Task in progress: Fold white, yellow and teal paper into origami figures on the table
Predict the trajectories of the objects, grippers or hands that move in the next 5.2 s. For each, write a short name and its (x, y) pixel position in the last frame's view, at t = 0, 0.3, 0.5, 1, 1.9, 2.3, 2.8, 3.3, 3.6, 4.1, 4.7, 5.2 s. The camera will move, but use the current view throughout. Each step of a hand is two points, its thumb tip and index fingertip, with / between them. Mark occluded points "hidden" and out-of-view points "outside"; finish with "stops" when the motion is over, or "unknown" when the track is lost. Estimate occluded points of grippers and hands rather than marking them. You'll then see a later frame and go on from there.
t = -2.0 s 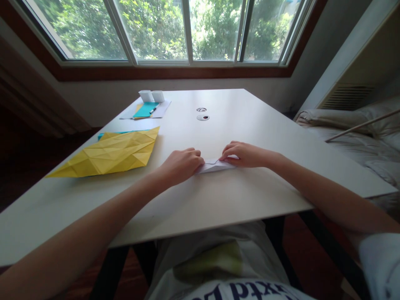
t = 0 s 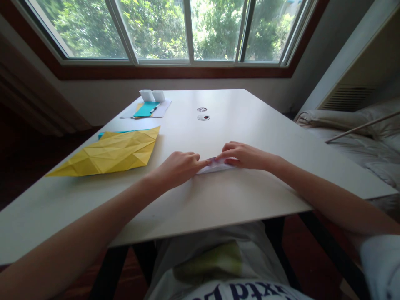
left hand: (198, 166)/(209, 163) (194, 166)/(207, 163) (194, 166)/(206, 163) (194, 163)/(200, 160) (207, 170)/(208, 171) (207, 173)/(215, 166) (208, 170)/(214, 165) (210, 172)/(215, 171) (210, 171)/(215, 172) (207, 171)/(210, 172) (209, 171)/(211, 171) (206, 164)/(209, 166)
right hand: (226, 162)/(215, 162) (226, 161)/(216, 160) (225, 159)/(216, 160) (223, 163)/(219, 161) (223, 158)/(215, 153) (223, 159)/(214, 159) (223, 161)/(219, 161) (219, 164)/(220, 161) (223, 165)/(219, 166) (223, 170)/(219, 169) (224, 167)/(220, 167) (222, 159)/(218, 161)

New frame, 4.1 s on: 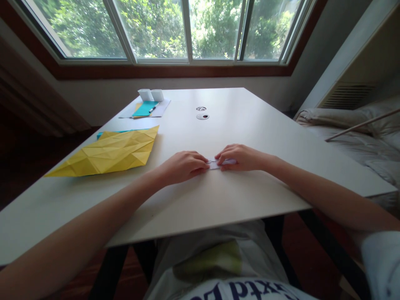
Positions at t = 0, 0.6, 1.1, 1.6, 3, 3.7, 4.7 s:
folded white origami paper: (213, 164) (213, 163) (213, 164) (213, 162) (211, 156) stops
left hand: (205, 170)/(209, 171) (208, 170)/(209, 170) (205, 163)/(208, 165) (204, 158)/(210, 157) (214, 171)/(212, 157) (211, 171)/(209, 158) (204, 169)/(199, 158)
right hand: (222, 169)/(218, 168) (223, 166)/(219, 166) (221, 158)/(217, 160) (220, 154)/(214, 155) (214, 169)/(211, 151) (216, 167)/(211, 152) (222, 161)/(216, 151)

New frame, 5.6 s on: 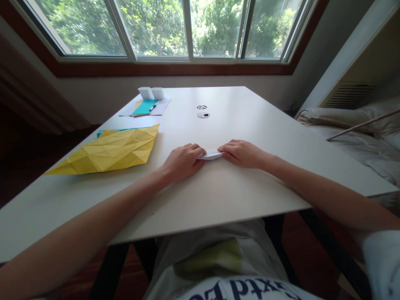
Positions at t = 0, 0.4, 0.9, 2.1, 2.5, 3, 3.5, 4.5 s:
left hand: (203, 159)/(205, 155) (199, 157)/(204, 156) (199, 157)/(204, 154) (207, 162)/(209, 155) (207, 161)/(210, 158) (207, 160)/(211, 158) (204, 163)/(209, 163) (205, 164)/(207, 165)
right hand: (223, 154)/(218, 152) (222, 156)/(219, 153) (223, 155)/(219, 152) (222, 153)/(220, 154) (225, 154)/(214, 156) (222, 159)/(213, 159) (223, 159)/(216, 159) (224, 162)/(220, 162)

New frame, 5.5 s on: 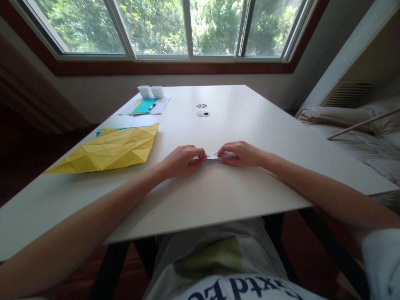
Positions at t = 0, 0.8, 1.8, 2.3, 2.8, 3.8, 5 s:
left hand: (203, 159)/(207, 161) (201, 156)/(204, 158) (200, 153)/(204, 155) (202, 151)/(205, 155) (199, 153)/(208, 153) (203, 157)/(209, 155) (211, 154)/(210, 152)
right hand: (224, 161)/(219, 158) (223, 161)/(218, 155) (223, 158)/(219, 154) (224, 160)/(219, 154) (223, 160)/(218, 153) (223, 162)/(217, 153) (221, 155)/(210, 155)

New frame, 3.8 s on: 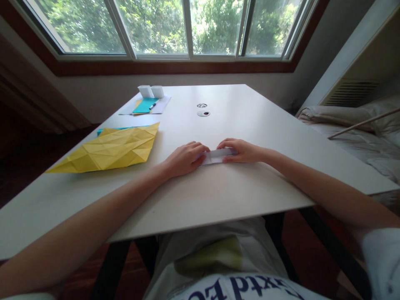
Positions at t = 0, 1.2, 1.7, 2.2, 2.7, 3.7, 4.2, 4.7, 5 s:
left hand: (204, 156)/(209, 154) (211, 153)/(210, 152) (209, 156)/(210, 152) (208, 157)/(210, 158) (208, 159)/(210, 160) (216, 183)/(212, 159) (206, 179)/(210, 161) (206, 172)/(210, 166) (206, 160)/(209, 166)
right hand: (224, 162)/(217, 152) (221, 154)/(211, 154) (221, 156)/(213, 157) (218, 160)/(215, 156) (218, 159)/(216, 159) (220, 181)/(213, 158) (226, 180)/(214, 159) (226, 179)/(215, 159) (222, 166)/(217, 160)

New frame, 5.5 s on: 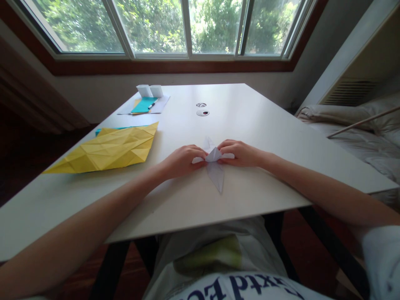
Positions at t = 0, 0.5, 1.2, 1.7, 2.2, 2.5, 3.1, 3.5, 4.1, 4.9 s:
left hand: (207, 163)/(210, 164) (204, 162)/(207, 166) (204, 154)/(205, 146) (207, 154)/(201, 135) (207, 153)/(205, 146) (209, 154)/(209, 155) (207, 161)/(215, 158) (208, 161)/(214, 158) (209, 161)/(205, 162) (208, 151)/(206, 149)
right hand: (221, 162)/(218, 161) (220, 161)/(217, 162) (218, 153)/(215, 149) (216, 152)/(214, 140) (215, 151)/(211, 149) (215, 151)/(211, 150) (216, 151)/(216, 153) (216, 152)/(216, 154) (216, 152)/(216, 153) (216, 154)/(213, 155)

